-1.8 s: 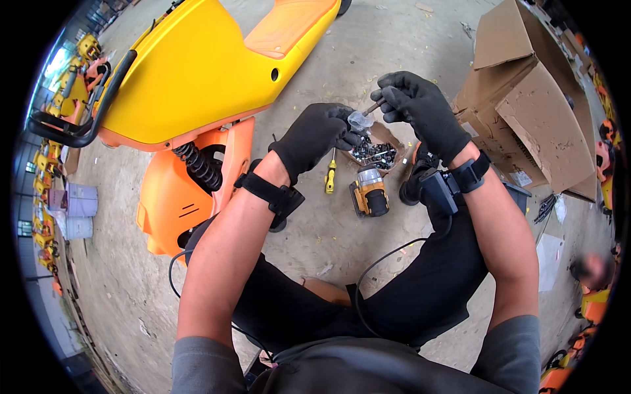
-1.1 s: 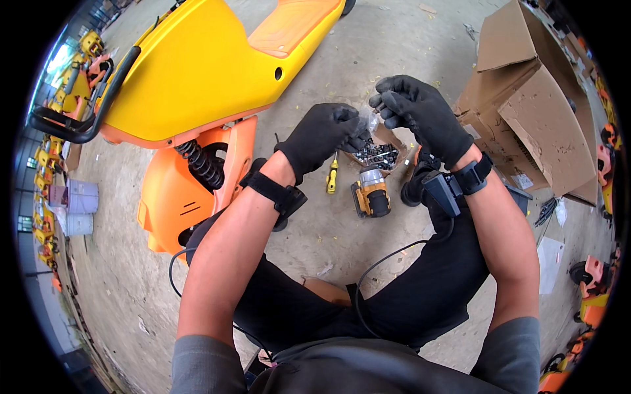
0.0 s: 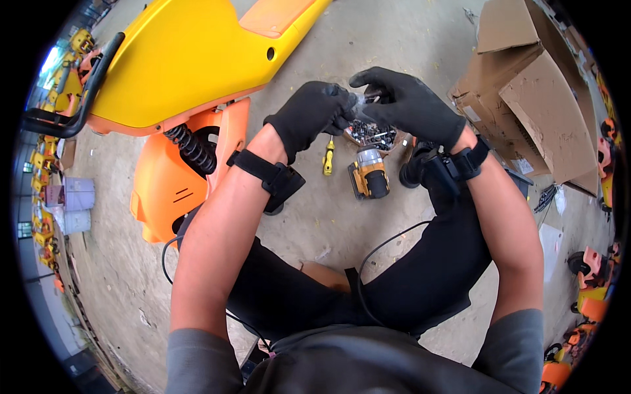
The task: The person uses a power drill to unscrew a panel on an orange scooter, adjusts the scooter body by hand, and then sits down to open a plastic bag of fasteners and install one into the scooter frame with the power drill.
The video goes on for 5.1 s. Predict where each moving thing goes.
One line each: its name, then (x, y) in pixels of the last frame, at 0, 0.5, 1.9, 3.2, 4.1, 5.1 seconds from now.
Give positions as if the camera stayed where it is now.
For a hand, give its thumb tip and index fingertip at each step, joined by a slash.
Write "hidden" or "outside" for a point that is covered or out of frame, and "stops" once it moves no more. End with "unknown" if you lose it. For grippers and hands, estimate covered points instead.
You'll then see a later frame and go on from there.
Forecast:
yellow and black power drill: (370, 174) (370, 174) (365, 197) (370, 199) (372, 205) (380, 203)
metal socket bit: (369, 99) (367, 93) hidden (387, 179) (390, 190) (406, 181)
small clear plastic bag: (358, 104) (362, 97) hidden (383, 185) (387, 194) (400, 188)
left hand: (350, 98)/(354, 108) (356, 89)/(359, 101) (367, 217)/(357, 190) (371, 221)/(362, 193) (371, 227)/(364, 198) (380, 223)/(371, 193)
right hand: (367, 106)/(362, 91) (371, 94)/(369, 88) (386, 167)/(388, 166) (390, 175)/(387, 175) (391, 189)/(393, 189) (434, 113)/(422, 122)

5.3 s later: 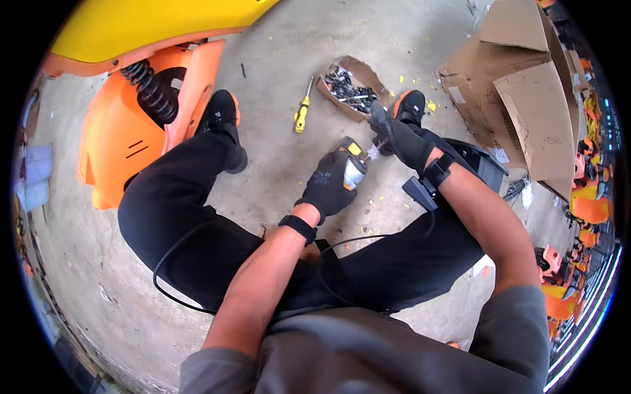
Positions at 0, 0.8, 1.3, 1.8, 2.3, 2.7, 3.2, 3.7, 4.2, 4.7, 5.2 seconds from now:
yellow and black power drill: (353, 167) (357, 170) (351, 171) (357, 166) (343, 140) (336, 129) (349, 131) (346, 141) stops
metal socket bit: (381, 146) (385, 149) (379, 149) (358, 129) (337, 110) (320, 96) (331, 92) stops
small clear plastic bag: (373, 153) (377, 155) (371, 156) (354, 136) (337, 117) (323, 102) (328, 101) (333, 99) stops
left hand: (352, 187)/(347, 156) (356, 192)/(348, 161) (353, 191)/(345, 160) (362, 180)/(356, 154) (348, 145)/(329, 131) (355, 134)/(325, 127) (354, 138)/(322, 127) (338, 38)/(329, 42) (286, 23)/(292, 28) (275, 30)/(275, 33) (281, 33)/(275, 37)
right hand: (373, 115)/(366, 121) (385, 104)/(385, 117) (400, 95)/(386, 100) (408, 90)/(401, 97) (369, 180)/(357, 146) (345, 176)/(346, 147) (408, 128)/(408, 109) (411, 79)/(408, 80) (368, 97)/(370, 99) (359, 86)/(356, 88) (361, 90)/(358, 84)

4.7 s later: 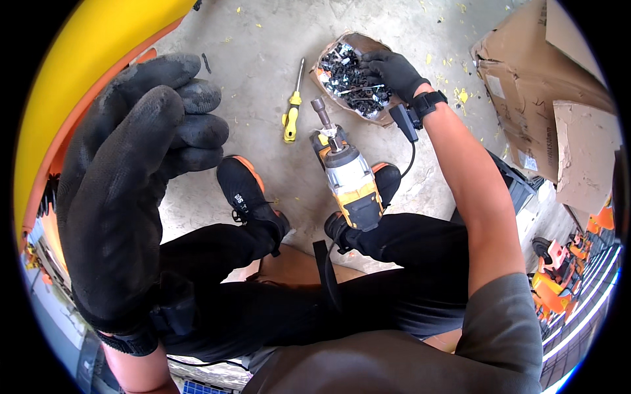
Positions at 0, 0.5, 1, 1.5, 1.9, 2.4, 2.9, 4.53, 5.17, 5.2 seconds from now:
left hand: (129, 120)/(163, 74) (143, 128)/(168, 84) (177, 113)/(203, 77) (175, 118)/(198, 84) (187, 116)/(211, 84) (193, 113)/(216, 82) (202, 112)/(225, 83) unknown
right hand: (362, 63)/(357, 63) (366, 67)/(361, 57) (358, 69)/(355, 59) (367, 74)/(365, 72) (355, 69)/(354, 62) (356, 69)/(355, 62) (345, 63)/(345, 60) (351, 67)/(346, 64) (312, 43)/(299, 47) (303, 48)/(289, 51)

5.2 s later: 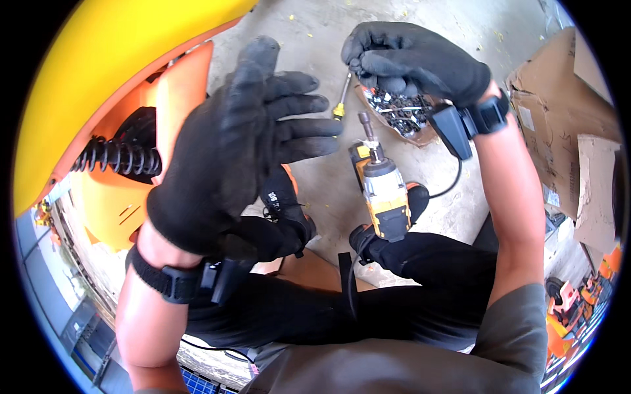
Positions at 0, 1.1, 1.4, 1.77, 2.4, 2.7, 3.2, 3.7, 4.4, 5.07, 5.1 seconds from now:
yellow and black power drill: (383, 196) (383, 196) (383, 196) (383, 196) (383, 196) (383, 196) (383, 196) (385, 180) (513, 108) hidden hidden
metal socket bit: (367, 126) (367, 126) (367, 126) (367, 126) (367, 126) (367, 126) (367, 126) (389, 91) (422, 40) hidden hidden
small clear plastic bag: (372, 144) (372, 144) (372, 144) (372, 144) (372, 144) (372, 144) hidden hidden (441, 34) hidden hidden
handful of black bolts: (359, 69) (289, 133) (287, 129) (285, 125) (281, 118) (281, 119) (265, 98) hidden hidden hidden hidden
few black bolts: hidden hidden hidden hidden (361, 52) (314, 84) hidden hidden hidden hidden hidden
left hand: (252, 57)/(310, 83) (299, 90)/(324, 84) (302, 97)/(321, 88) (304, 97)/(324, 86) (270, 66)/(315, 81) (280, 78)/(317, 79) (273, 35)/(348, 9) (268, 6)/outside (506, 63)/(518, 79) unknown
right hand: (365, 65)/(351, 65) (398, 90)/(400, 86) (389, 97)/(391, 92) (395, 93)/(394, 91) (373, 50)/(353, 42) (335, 87)/(316, 70) (481, 115)/(481, 96) (377, 170)/(379, 146) (434, 169)/(432, 150) unknown

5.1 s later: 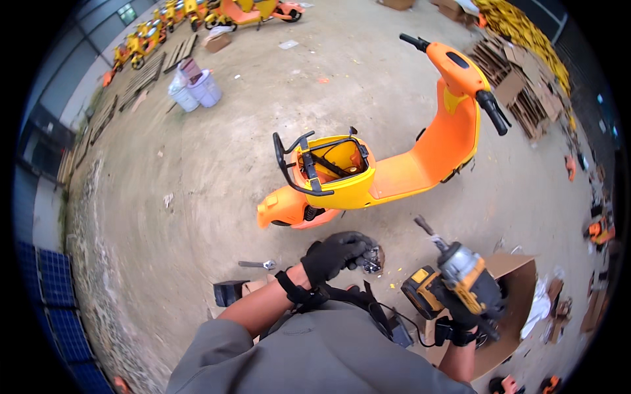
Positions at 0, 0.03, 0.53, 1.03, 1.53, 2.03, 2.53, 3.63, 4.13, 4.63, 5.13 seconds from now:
yellow and black power drill: (461, 281) (456, 279) (421, 304) (394, 273) (350, 247) (330, 222) (323, 181) (313, 170) (315, 171) (314, 171) (307, 166)
metal socket bit: (426, 227) (415, 227) (357, 270) (333, 252) (308, 237) (308, 208) (316, 188) hidden hidden hidden hidden
small clear plastic bag: (435, 237) (426, 238) (370, 279) (345, 256) (314, 238) (305, 207) (308, 178) hidden hidden hidden hidden
left hand: (365, 245)/(372, 246) (357, 245)/(365, 244) (336, 263)/(344, 258) (309, 245)/(315, 250) (284, 229)/(293, 231) (291, 200)/(302, 204) (309, 188)/(316, 189) (317, 195)/(322, 193) (300, 198)/(304, 201) (288, 147)/(289, 154) (287, 150)/(285, 153)
right hand: (435, 294)/(443, 275) (430, 292)/(438, 272) (405, 304)/(398, 294) (396, 284)/(391, 274) (359, 266)/(356, 250) (348, 252)/(342, 234) (344, 209)/(339, 197) (329, 192)/(330, 185) (331, 193)/(330, 185) (330, 192)/(331, 187) (323, 187)/(325, 183)

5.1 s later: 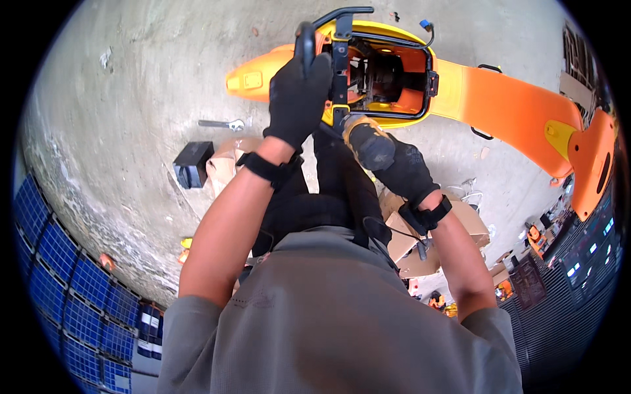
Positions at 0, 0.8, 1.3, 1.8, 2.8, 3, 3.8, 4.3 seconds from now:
yellow and black power drill: (368, 142) (366, 141) (369, 143) (370, 149) stops
left hand: (334, 68)/(324, 62) (320, 62)/(319, 79) (265, 47)/(290, 73) (331, 3)/(311, 3) (360, 21)/(351, 16) stops

